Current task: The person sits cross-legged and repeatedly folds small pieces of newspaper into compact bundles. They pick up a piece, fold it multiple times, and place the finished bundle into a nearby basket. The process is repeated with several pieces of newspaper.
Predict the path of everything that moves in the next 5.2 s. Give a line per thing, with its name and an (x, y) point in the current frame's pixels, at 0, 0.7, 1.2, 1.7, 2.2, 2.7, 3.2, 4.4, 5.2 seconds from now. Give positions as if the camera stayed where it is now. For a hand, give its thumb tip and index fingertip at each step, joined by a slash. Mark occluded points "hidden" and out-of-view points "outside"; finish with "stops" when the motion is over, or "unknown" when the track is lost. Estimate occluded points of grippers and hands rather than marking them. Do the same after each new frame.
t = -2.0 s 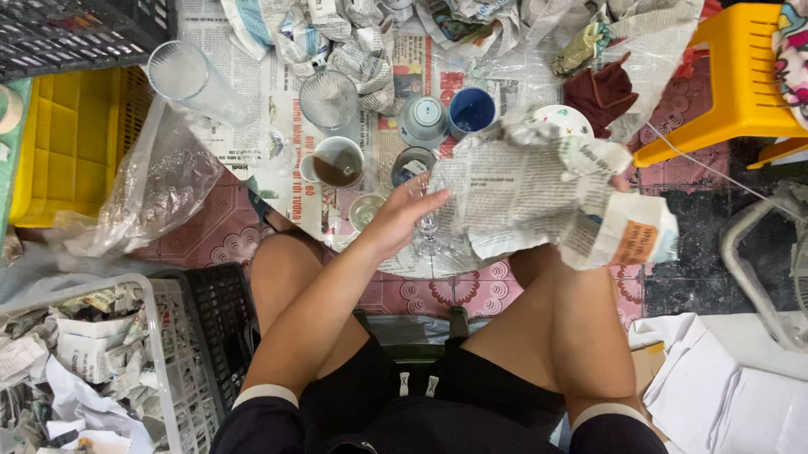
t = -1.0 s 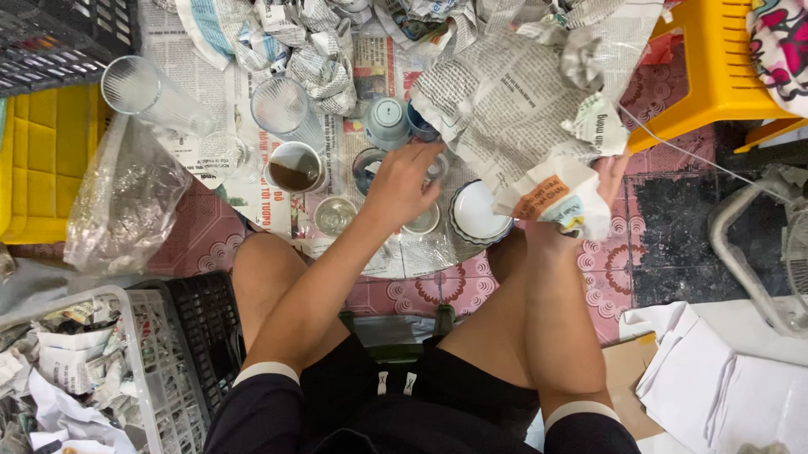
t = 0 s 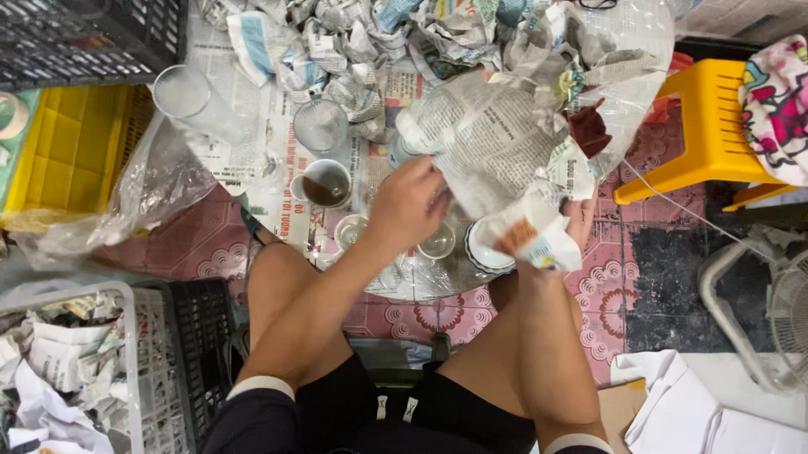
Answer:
newspaper sheet with colourful pictures and orange patch: (499, 158) (355, 183) (372, 168) (388, 167) (431, 154) (375, 206) (353, 215) (388, 220) (391, 298)
left hand: (442, 200)/(445, 188) (374, 213)/(379, 202) (341, 192)/(347, 180) (378, 212)/(379, 193) (400, 245)/(405, 209) (396, 254)/(399, 229) (326, 208)/(333, 192) (339, 252)/(373, 210) (391, 293)/(406, 278)
right hand: (579, 195)/(586, 168) (414, 219)/(443, 158) (473, 186)/(488, 163) (445, 212)/(486, 158) (476, 209)/(546, 162) (428, 245)/(512, 191) (393, 313)/(381, 243) (452, 205)/(456, 193) (421, 302)/(427, 215)

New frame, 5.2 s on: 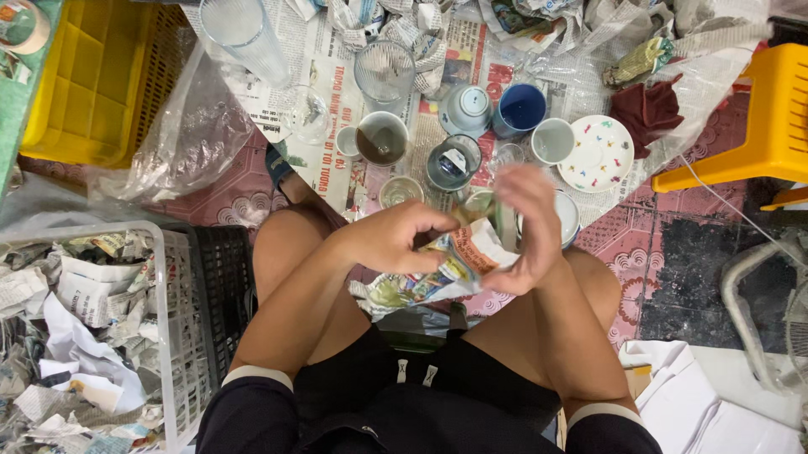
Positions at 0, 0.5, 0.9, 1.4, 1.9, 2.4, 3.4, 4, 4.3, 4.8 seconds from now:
newspaper sheet with colourful pictures and orange patch: (442, 265) (474, 184) (504, 157) (515, 155) (463, 149) (447, 174) (434, 157) (458, 179) (454, 209) (460, 187)
left hand: (436, 258)/(453, 245) (401, 183)/(432, 144) (431, 178)/(434, 128) (436, 189)/(431, 149) (411, 151)/(399, 131) (336, 134)/(395, 107) (430, 175)/(434, 162) (444, 181)/(448, 164) (442, 191)/(446, 172) (438, 185)/(446, 176)
right hand: (483, 274)/(503, 181) (529, 166)/(535, 155) (559, 151)/(570, 134) (576, 149)/(600, 134) (528, 163)/(529, 151) (502, 196)/(512, 170) (455, 201)/(467, 178) (486, 184)/(485, 174) (492, 187)/(490, 172) (467, 205)/(487, 146)

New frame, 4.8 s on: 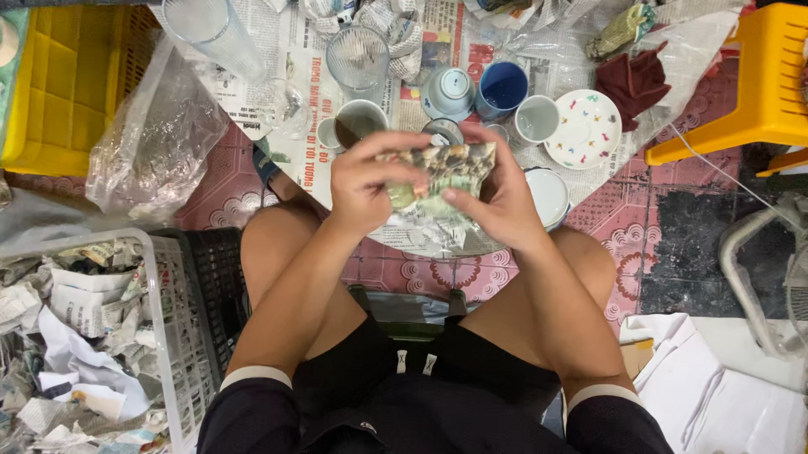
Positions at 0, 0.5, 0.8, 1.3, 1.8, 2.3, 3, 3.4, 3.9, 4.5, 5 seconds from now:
newspaper sheet with colourful pictures and orange patch: (439, 177) (445, 165) (449, 179) (441, 185) (461, 186) (454, 192) (430, 196) (436, 162) (442, 177) (503, 296) (453, 330)
left hand: (417, 176)/(423, 167) (430, 157)/(429, 140) (431, 180)/(435, 162) (409, 184)/(432, 184) (437, 197)/(441, 178) (449, 206)/(442, 199) (437, 205)/(442, 168) (424, 173)/(420, 151) (430, 178)/(427, 163) (501, 321)/(487, 293) (449, 338)/(454, 315)
right hand: (448, 194)/(466, 133) (465, 178)/(468, 158) (475, 175)/(473, 155) (472, 167)/(476, 144) (481, 174)/(479, 152) (464, 180)/(481, 169) (458, 180)/(447, 171) (445, 171)/(444, 143) (451, 184)/(449, 165) (510, 276)/(509, 271) (473, 303)/(456, 298)

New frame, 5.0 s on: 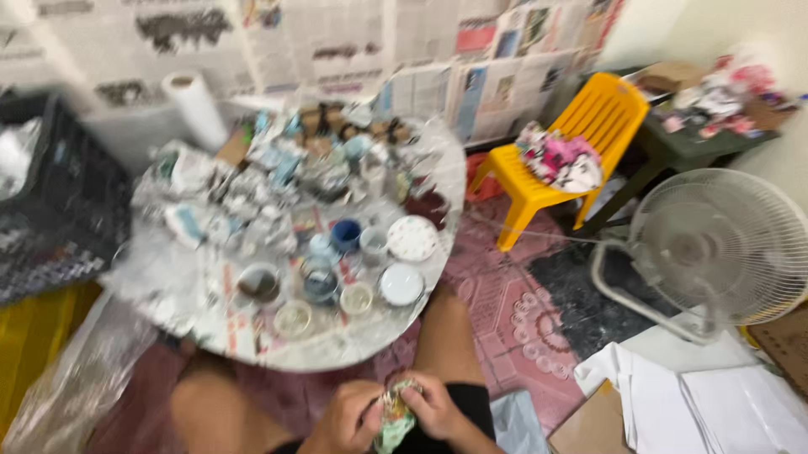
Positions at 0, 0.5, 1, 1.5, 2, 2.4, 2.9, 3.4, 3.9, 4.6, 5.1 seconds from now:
newspaper sheet with colourful pictures and orange patch: (395, 416) (356, 417) (353, 417) (337, 430) (337, 448) outside outside hidden hidden hidden hidden
left hand: (385, 412)/(385, 396) (351, 429)/(342, 414) (349, 446)/(335, 404) (347, 440)/(322, 433) outside outside outside outside (297, 410)/(297, 395) (307, 351)/(291, 340) (292, 349)/(269, 341)
right hand: (404, 390)/(395, 397) (368, 409)/(362, 408) (362, 406)/(350, 409) (363, 417)/(341, 410) (360, 425)/(351, 422) outside/(281, 440) outside outside outside (298, 279)/(290, 268) (290, 252)/(287, 247)

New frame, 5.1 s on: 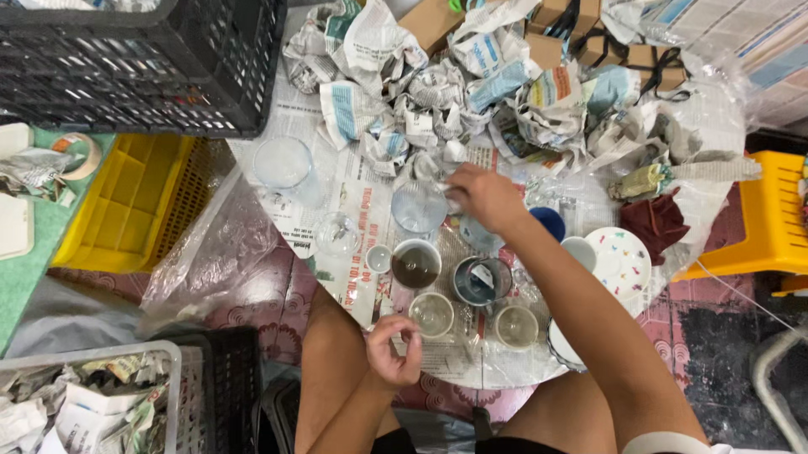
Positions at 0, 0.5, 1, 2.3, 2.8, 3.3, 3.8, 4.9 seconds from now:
newspaper piece with blue headline: hidden (537, 230) outside outside (430, 451) (417, 431) (420, 438) (424, 433)
small white cup with turquoise inside: hidden hidden hidden outside outside outside (484, 363) (483, 359)
left hand: (417, 338)/(399, 325) (401, 339)/(398, 329) outside/(454, 433) (374, 413)/(405, 403) (398, 409)/(425, 402) (389, 400)/(407, 385) (394, 402)/(416, 386) (392, 401)/(410, 388)
right hand: (450, 196)/(448, 186) (544, 280)/(547, 267) outside outside outside outside (485, 389)/(484, 377) (488, 392)/(494, 368)

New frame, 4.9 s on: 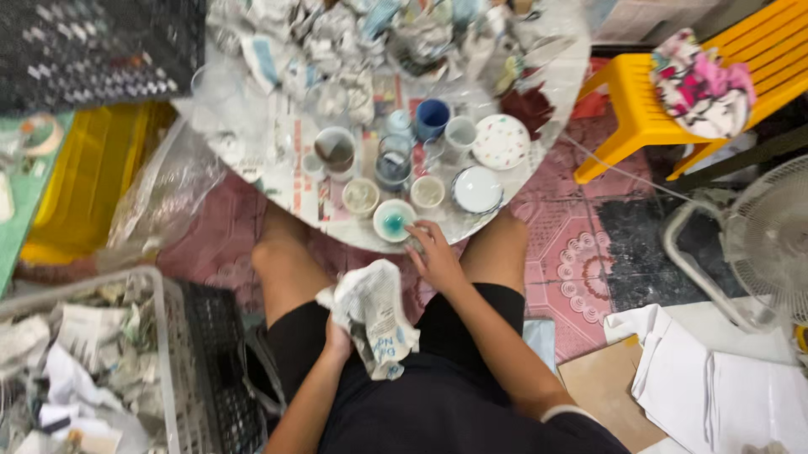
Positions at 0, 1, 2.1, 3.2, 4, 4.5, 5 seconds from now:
newspaper piece with blue headline: (374, 315) (546, 316) (507, 297) (385, 316) (329, 289) (333, 279) (365, 304)
left hand: (339, 291)/(357, 284) (540, 327)/(536, 255) (529, 312)/(523, 260) (324, 291)/(321, 280) (268, 343)/(252, 327) (257, 335)/(251, 323) (268, 335)/(272, 336)
right hand: (407, 251)/(406, 228) (549, 306)/(575, 282) (496, 307)/(531, 269) (437, 277)/(435, 248) (388, 264)/(387, 259) (384, 247)/(381, 241) (413, 257)/(400, 250)

